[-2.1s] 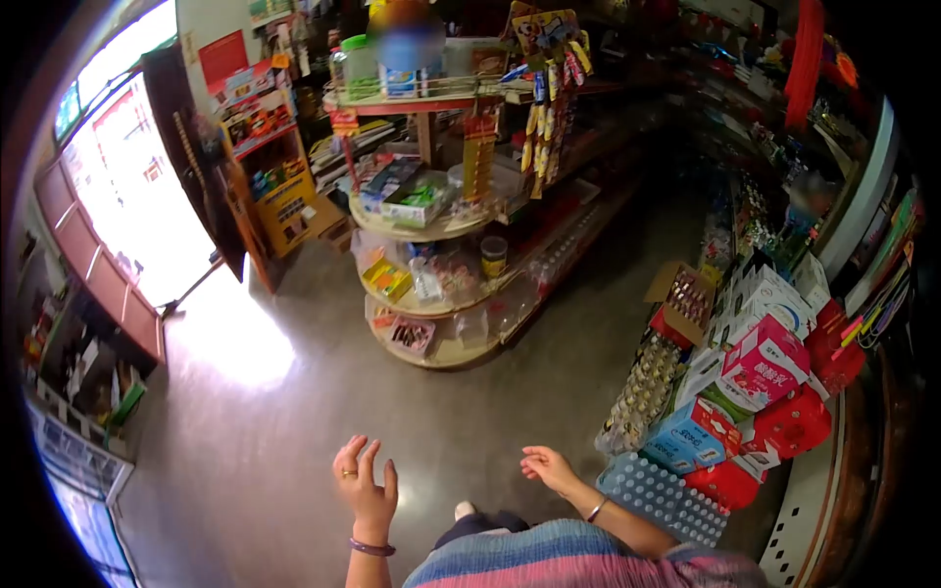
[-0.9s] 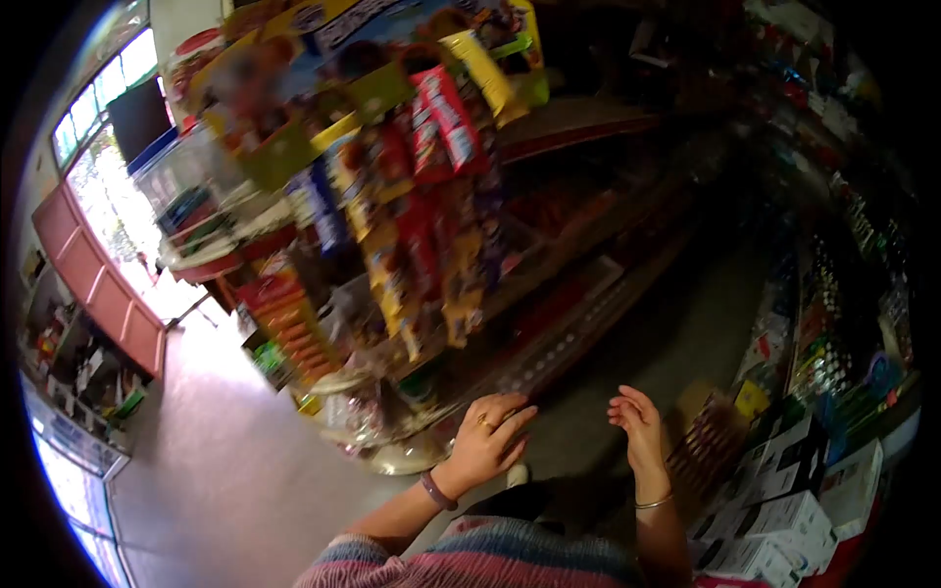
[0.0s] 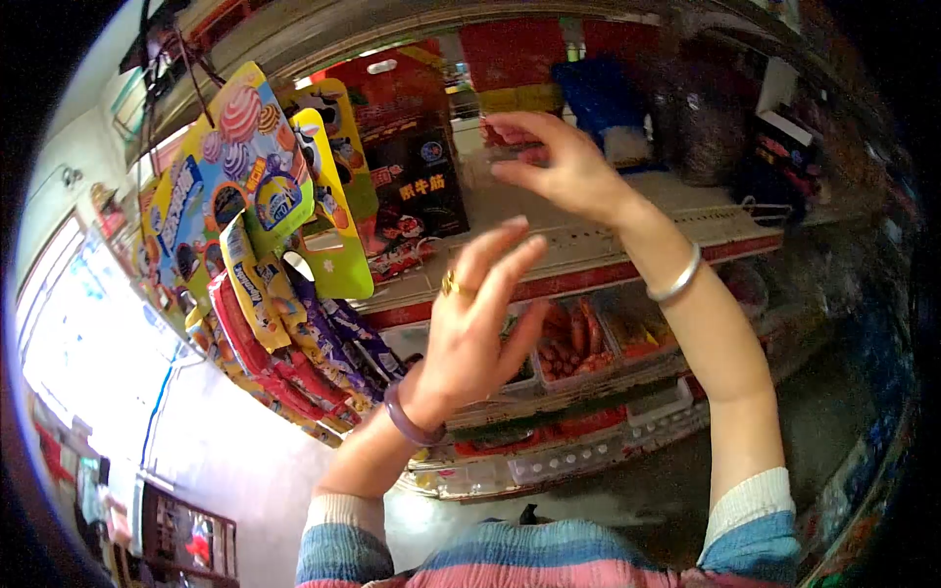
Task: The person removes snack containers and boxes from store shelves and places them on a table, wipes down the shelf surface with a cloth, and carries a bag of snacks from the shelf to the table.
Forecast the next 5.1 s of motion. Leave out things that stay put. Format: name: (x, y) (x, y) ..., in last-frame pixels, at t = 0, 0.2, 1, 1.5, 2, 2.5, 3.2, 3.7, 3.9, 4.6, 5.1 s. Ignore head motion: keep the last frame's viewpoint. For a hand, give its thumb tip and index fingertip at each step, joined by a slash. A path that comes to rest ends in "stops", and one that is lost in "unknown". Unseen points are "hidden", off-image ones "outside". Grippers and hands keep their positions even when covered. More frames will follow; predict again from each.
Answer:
black snack box: (412, 191) (412, 191) (404, 192) (435, 169) (639, 82) (723, 258) (282, 579) outside (192, 573) outside hidden
left hand: (531, 300)/(539, 240) (501, 220)/(490, 160) (364, 166)/(319, 166) (380, 166)/(356, 146) (578, 169)/(487, 47) (609, 394)/(559, 372) outside outside outside unknown
right hand: (500, 166)/(494, 118) (450, 163)/(444, 98) (426, 170)/(422, 105) (467, 167)/(470, 87) (675, 157)/(696, 40) (758, 376)/(820, 231) outside/(302, 559) outside/(222, 567) (216, 576)/(190, 549) outside unknown

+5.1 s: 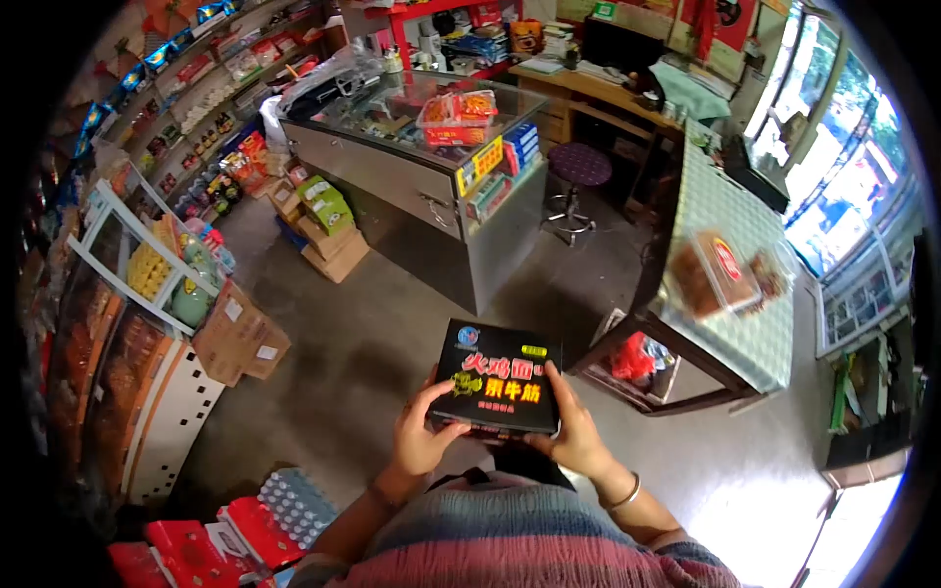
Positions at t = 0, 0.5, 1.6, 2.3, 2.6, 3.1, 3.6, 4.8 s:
black snack box: (497, 382) (452, 140) (458, 79) (472, 99) (472, 99) hidden hidden hidden
left hand: (464, 423)/(447, 384) (431, 197)/(414, 165) (435, 109)/(425, 92) (563, 193)/(574, 157) (663, 472)/(701, 471) outside unknown
right hand: (529, 439)/(554, 364) (489, 191)/(494, 131) (469, 112)/(486, 77) (526, 399)/(547, 397) (511, 545)/(524, 550) outside outside unknown

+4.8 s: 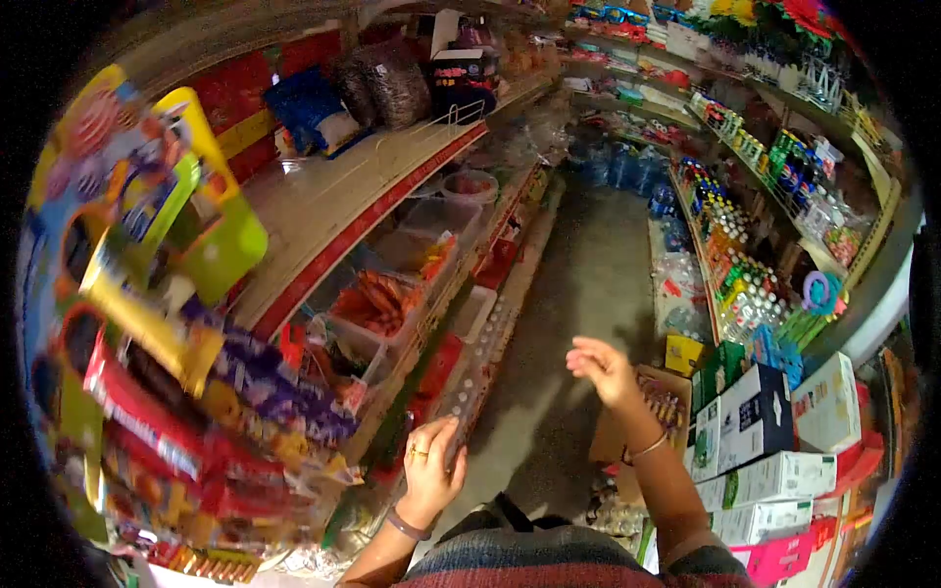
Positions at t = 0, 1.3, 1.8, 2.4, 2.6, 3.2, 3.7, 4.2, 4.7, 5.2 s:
dark blue cloth: (460, 103) (440, 69) (436, 134) (437, 135) (438, 126) (430, 135) stops
clear plastic lid: hidden (333, 153) (265, 201) (270, 147) (307, 105) (386, 93) (362, 88) (196, 135) (55, 253) (78, 256)
left hand: (460, 451)/(454, 422) (294, 168)/(279, 156) (232, 247)/(220, 247) (217, 176)/(211, 181) (280, 116)/(272, 126) (347, 113)/(338, 123) (335, 112)/(276, 108) (285, 223)/(243, 147) (279, 244)/(244, 211) (279, 235)/(240, 220)
right hand: (578, 360)/(575, 341) (443, 25)/(438, 16) (433, 124)/(411, 115) (437, 121)/(418, 113) (434, 101)/(419, 90) (428, 81)/(412, 91) (399, 66)/(374, 68) (225, 68)/(220, 78) (66, 214)/(72, 220) (139, 205)/(135, 210)

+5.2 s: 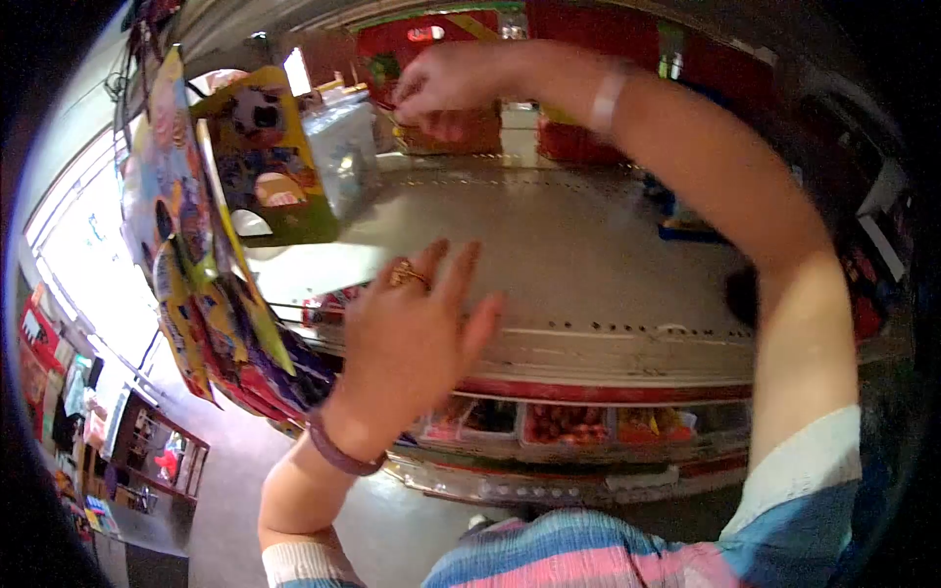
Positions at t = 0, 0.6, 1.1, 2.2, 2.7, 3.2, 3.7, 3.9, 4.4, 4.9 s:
dark blue cloth: (743, 297) (786, 320) (523, 263) (450, 258) (415, 198) (436, 199) (420, 191) (412, 194) (399, 163) (412, 189)
left hand: (490, 301)/(466, 244) (425, 284)/(410, 294) (370, 300)/(356, 314) (349, 299)/(343, 315) (342, 296)/(347, 292) (339, 295)/(339, 290) (335, 293)/(340, 294) (349, 288)/(344, 289) (363, 273)/(355, 268) (362, 282)/(349, 271)
right hand: (400, 121)/(409, 116) (785, 316)/(755, 276) (568, 214)/(547, 154) (418, 268)/(404, 238) (390, 199)/(365, 178) (390, 188)/(382, 180) (364, 174)/(355, 169) (349, 189)/(337, 186) (343, 151)/(337, 143) (349, 196)/(345, 191)

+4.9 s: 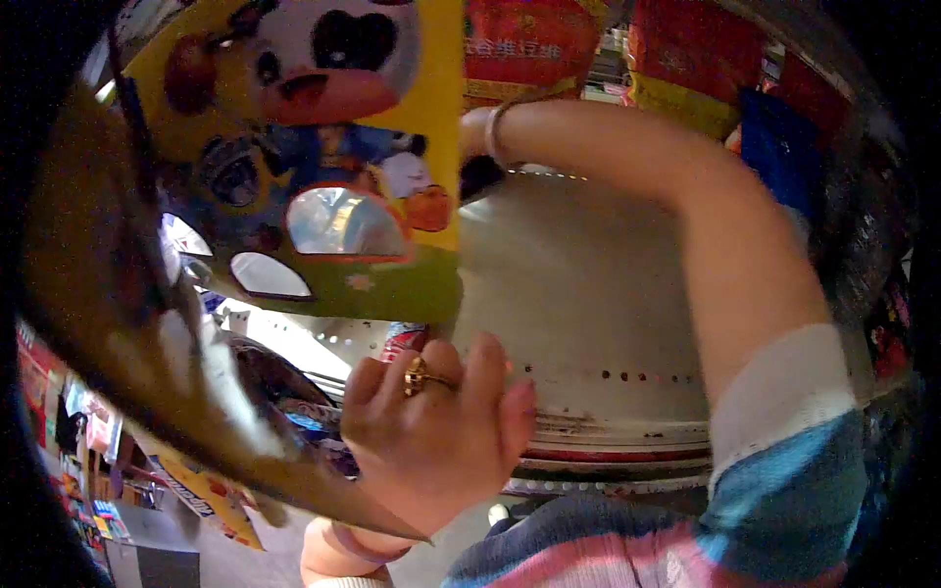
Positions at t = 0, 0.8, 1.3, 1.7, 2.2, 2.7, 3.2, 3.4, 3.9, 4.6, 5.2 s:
dark blue cloth: (479, 176) (544, 183) (631, 181) (556, 194) (712, 311) (697, 322) stops
clear plastic lid: (583, 121) (583, 121) (583, 121) (583, 121) (583, 121) (433, 101) (362, 102) (344, 104) (337, 100) (359, 113) (377, 124)
clear plastic tub with yellow label: (464, 194) (464, 194) (464, 194) (464, 194) (464, 194) (350, 178) (349, 197) (376, 188) (369, 191) (385, 183) (395, 178)
left hand: (508, 380)/(480, 358) (511, 373)/(485, 363) (480, 385)/(478, 358) (520, 375)/(511, 352) (514, 384)/(516, 358) (464, 435)/(455, 413) (469, 461)/(458, 446) (453, 469)/(442, 465) (435, 511)/(425, 496) outside (471, 500)/(459, 481)
right hand: (399, 183)/(393, 175) (475, 189)/(465, 186) (625, 200)/(623, 191) (526, 224)/(511, 216) (775, 349)/(758, 335) (309, 235)/(277, 112) (354, 174)/(308, 125) (399, 110)/(352, 77) (339, 104)/(344, 85) (190, 252)/(173, 193) (350, 99)/(336, 66)

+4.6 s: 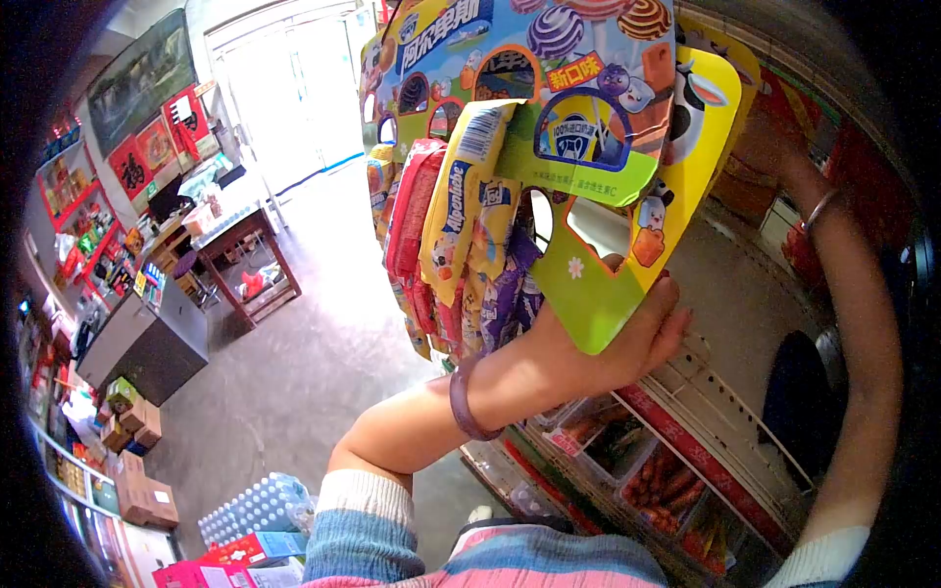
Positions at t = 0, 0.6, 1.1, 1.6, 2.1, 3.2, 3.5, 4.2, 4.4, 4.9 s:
dark blue cloth: (798, 404) (798, 404) (798, 404) (798, 404) (798, 404) (798, 404) (798, 404) (798, 371) (740, 359) (625, 227)
clear plastic lid: (754, 134) (757, 142) (770, 102) (737, 120) hidden (749, 144) (749, 144) (749, 144) (749, 144) hidden
clear plastic tub with yellow label: (721, 169) (718, 171) (718, 171) (718, 171) (712, 194) (733, 171) (733, 171) (733, 171) (733, 171) hidden
red candy packet: (689, 250) (689, 250) (689, 250) (689, 250) (689, 250) (669, 258) (720, 235) (674, 178) (660, 232) (694, 276)
left hand: (665, 316)/(662, 289) (764, 285)/(761, 275) (779, 286)/(776, 275) (784, 290)/(778, 280) (756, 285)/(753, 272) (754, 290)/(756, 286) (751, 277)/(761, 249) (743, 232)/(737, 214) (731, 268)/(726, 236) (611, 278)/(616, 230)
right hand: (703, 122)/(691, 94) (751, 127)/(748, 110) (803, 75)/(807, 76) (762, 123)/(758, 131) (721, 191)/(717, 126) (727, 272)/(701, 254) (757, 256)/(744, 233) (827, 359)/(819, 321) (780, 304)/(775, 283) (562, 153)/(556, 141)

